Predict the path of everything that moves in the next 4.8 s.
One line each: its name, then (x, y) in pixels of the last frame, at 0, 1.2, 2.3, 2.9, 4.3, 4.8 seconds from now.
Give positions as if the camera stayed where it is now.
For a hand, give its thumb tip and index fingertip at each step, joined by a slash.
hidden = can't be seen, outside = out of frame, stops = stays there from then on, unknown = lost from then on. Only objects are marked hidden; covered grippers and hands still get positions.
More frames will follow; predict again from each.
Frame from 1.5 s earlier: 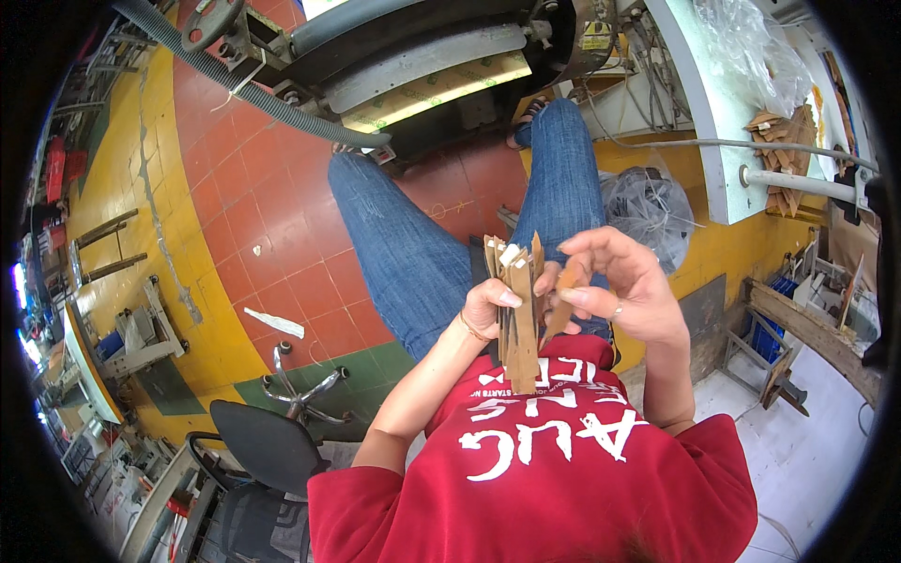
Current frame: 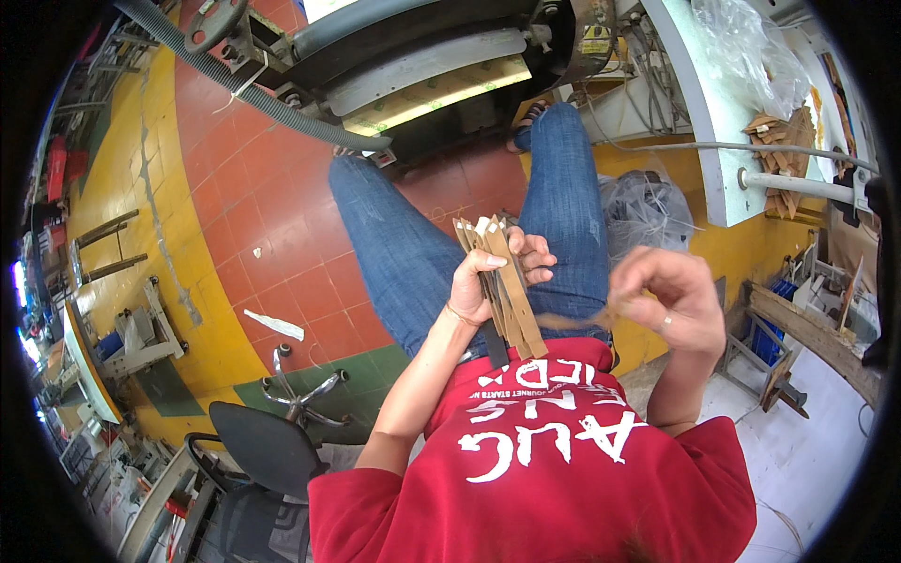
bundle of brown leather strips: (501, 289) (527, 323) (535, 335) (534, 337) (545, 339) (529, 370)
brown leather strip: (577, 321) (549, 291) hidden hidden hidden hidden
left hand: (495, 259)/(512, 249) (528, 324)/(575, 286) (561, 379)/(580, 329) (543, 377)/(572, 337) (565, 362)/(580, 344) (516, 377)/(555, 356)
right hand: (622, 303)/(619, 285) (555, 306)/(543, 236) (530, 357)/(511, 285) (575, 371)/(560, 341) (579, 349)/(551, 324) (563, 382)/(532, 357)

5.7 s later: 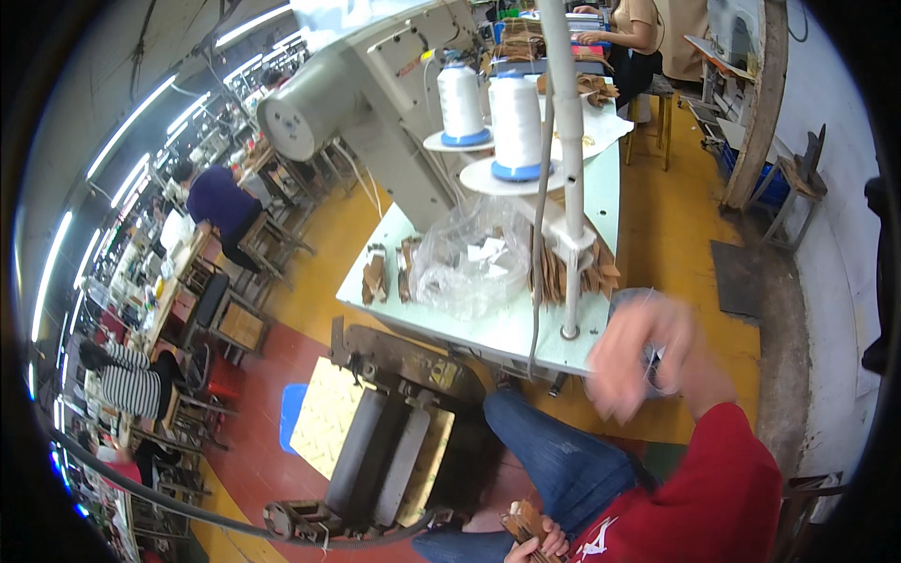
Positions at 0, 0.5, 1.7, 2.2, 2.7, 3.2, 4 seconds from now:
bundle of brown leather strips: (528, 529) hidden (518, 507) (514, 495) (482, 511) (487, 496) (456, 516)
yellow rubber band: hidden hidden hidden hidden hidden (478, 476) (480, 511)
left hand: (561, 530)/(570, 518) (513, 487)/(517, 483) (530, 497)/(536, 493) (529, 485)/(534, 481) (496, 512)/(499, 485) (518, 492)/(516, 487) (471, 513)/(453, 481)
right hand: (670, 386)/(634, 396) (552, 147)/(558, 142) (607, 156)/(600, 155) (663, 338)/(657, 335) (525, 475)/(498, 447) (491, 513)/(434, 459) (515, 493)/(515, 498)

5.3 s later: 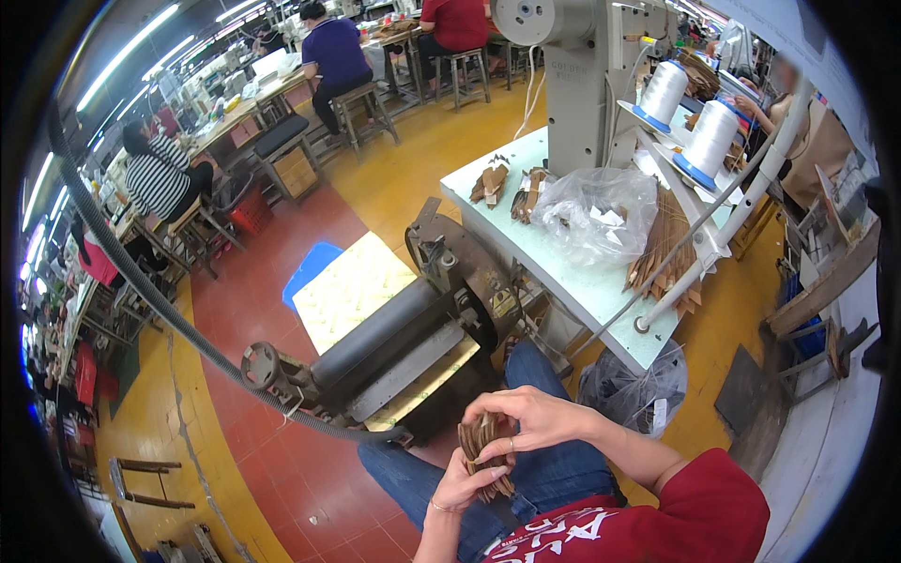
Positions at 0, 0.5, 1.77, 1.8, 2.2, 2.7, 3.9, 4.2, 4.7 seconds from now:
bundle of brown leather strips: (486, 453) (482, 208) hidden hidden (528, 166) stops
bundle of brown strips with white labels: (490, 183) hidden (497, 170) (495, 169) (447, 425) (460, 451) (503, 444) (517, 446) (528, 445)
yellow rubber band: hidden hidden hidden hidden hidden hidden (518, 464) (533, 467) (544, 458)
left hand: (505, 468)/(505, 449) (432, 448)/(455, 443) (428, 448)/(440, 442) (427, 447)/(440, 440) (433, 434)/(464, 383) (472, 459)/(482, 421) (525, 471)/(527, 435) (537, 479)/(537, 455) (542, 482)/(541, 450)
right hand: (487, 455)/(470, 421) (486, 220)/(476, 161) (477, 164)/(499, 146) (478, 161)/(497, 144) (469, 433)/(451, 375) (495, 457)/(489, 443) (530, 463)/(534, 456) (548, 467)/(550, 461) (566, 451)/(566, 453)

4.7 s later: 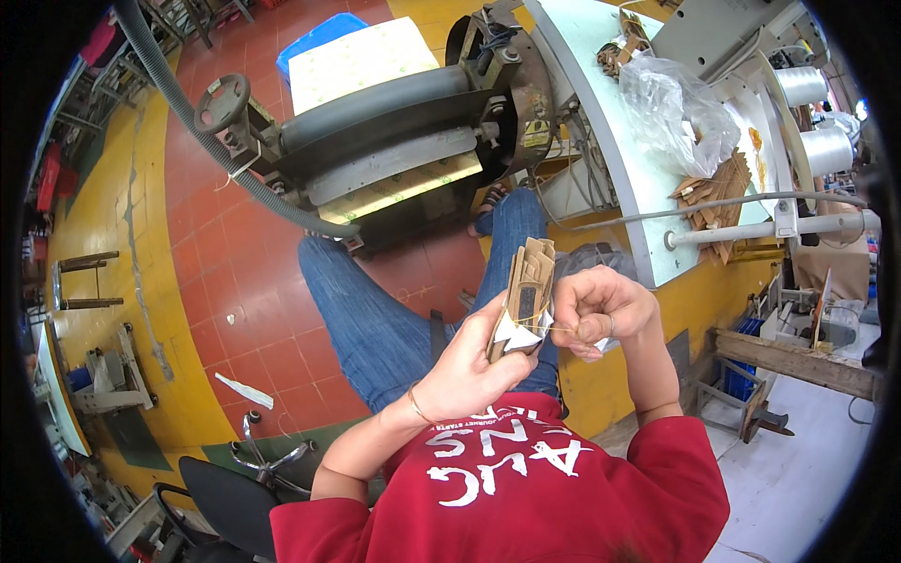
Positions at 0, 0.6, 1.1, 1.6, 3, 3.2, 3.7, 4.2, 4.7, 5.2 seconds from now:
bundle of brown strips with white labels: (525, 303) (537, 301) (549, 299) (473, 279) (498, 302) (495, 317) (474, 336) (419, 262) (408, 262) (409, 276)
yellow rubber band: (552, 329) (548, 313) (577, 258) hidden hidden hidden hidden hidden hidden hidden
left hand: (527, 358)/(542, 316) (532, 355)/(548, 305) (529, 352)/(546, 275) (483, 327)/(491, 300) (484, 328)/(469, 243) (474, 335)/(474, 250) (467, 382)/(463, 271) (415, 277)/(425, 216) (409, 250)/(425, 231) (416, 260)/(428, 249)
right hand: (586, 332)/(577, 335) (572, 366)/(577, 331) (598, 233)/(586, 245) (634, 162)/(635, 159) (489, 319)/(482, 251) (484, 324)/(476, 297) (477, 330)/(466, 314) (457, 275)/(455, 252) (445, 307)/(461, 289) (461, 282)/(469, 287)

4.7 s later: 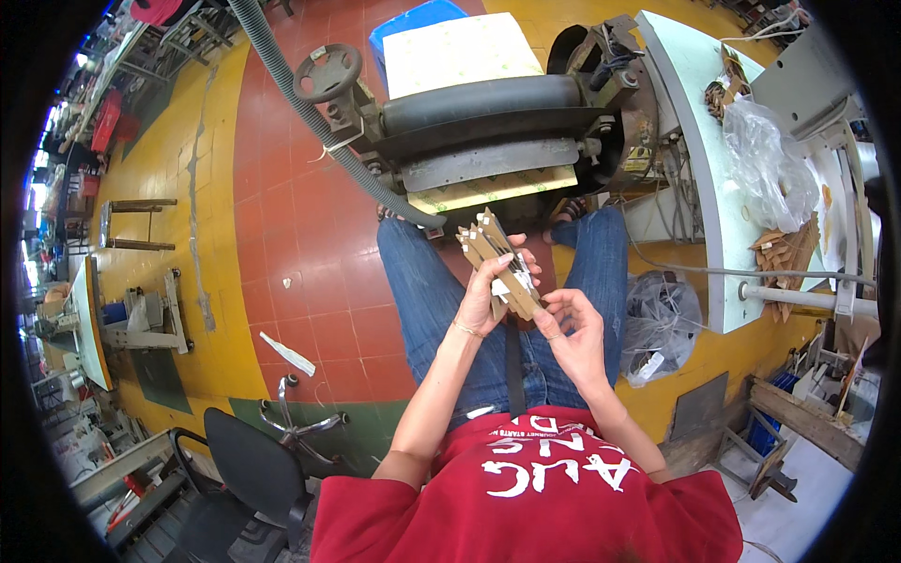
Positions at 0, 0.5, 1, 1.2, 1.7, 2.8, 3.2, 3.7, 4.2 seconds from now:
bundle of brown strips with white labels: (500, 266) (497, 279) (504, 282) (506, 284) (511, 288) (467, 264) (482, 249) (478, 256) (478, 259)
brown strip with white label: hidden (521, 256) (538, 286) (544, 289) (551, 292) (469, 63) stops
left hand: (504, 255)/(520, 237) (508, 266)/(519, 256) (528, 280)/(526, 274) (534, 283)/(532, 278) (541, 296)/(537, 290) (463, 254)/(483, 236) (485, 244)/(496, 220) (492, 256)/(494, 225) (503, 260)/(504, 246)
right hand: (530, 317)/(545, 301) (549, 296)/(555, 302) (549, 295)/(554, 293) (551, 295)/(556, 297) (551, 293)/(554, 297) (516, 214)/(531, 204) (498, 289)/(524, 262) (519, 274)/(523, 279) (523, 278)/(528, 273)

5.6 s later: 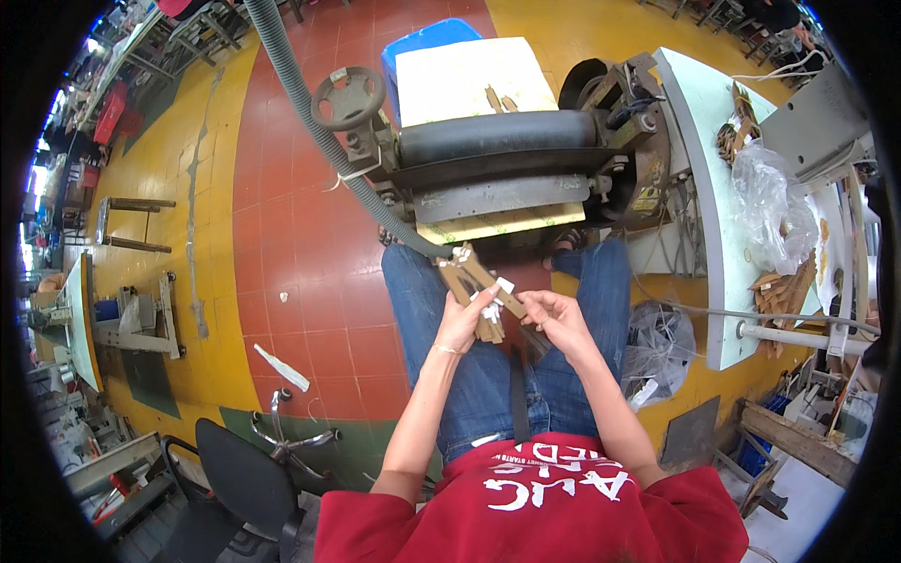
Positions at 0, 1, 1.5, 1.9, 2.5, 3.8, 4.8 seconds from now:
bundle of brown strips with white labels: (472, 296) (467, 302) (494, 287) (495, 294) (498, 303) (484, 298) (478, 342)
brown strip with white label: (497, 287) (501, 157) (501, 106) stops
brown strip with white label: hidden hidden hidden hidden (513, 288) (513, 295) (513, 370)
left hand: (494, 288)/(491, 276) (460, 291)/(481, 275) (486, 277)/(507, 257) (501, 294)/(508, 263) (513, 302)/(510, 270) (502, 295)/(494, 277) (494, 375)/(498, 340)
right hand: (527, 296)/(521, 293) (523, 239)/(543, 223) (501, 325)/(526, 307) (527, 311)/(531, 309) (524, 308)/(533, 296) (539, 308)/(537, 304) (556, 378)/(555, 365)

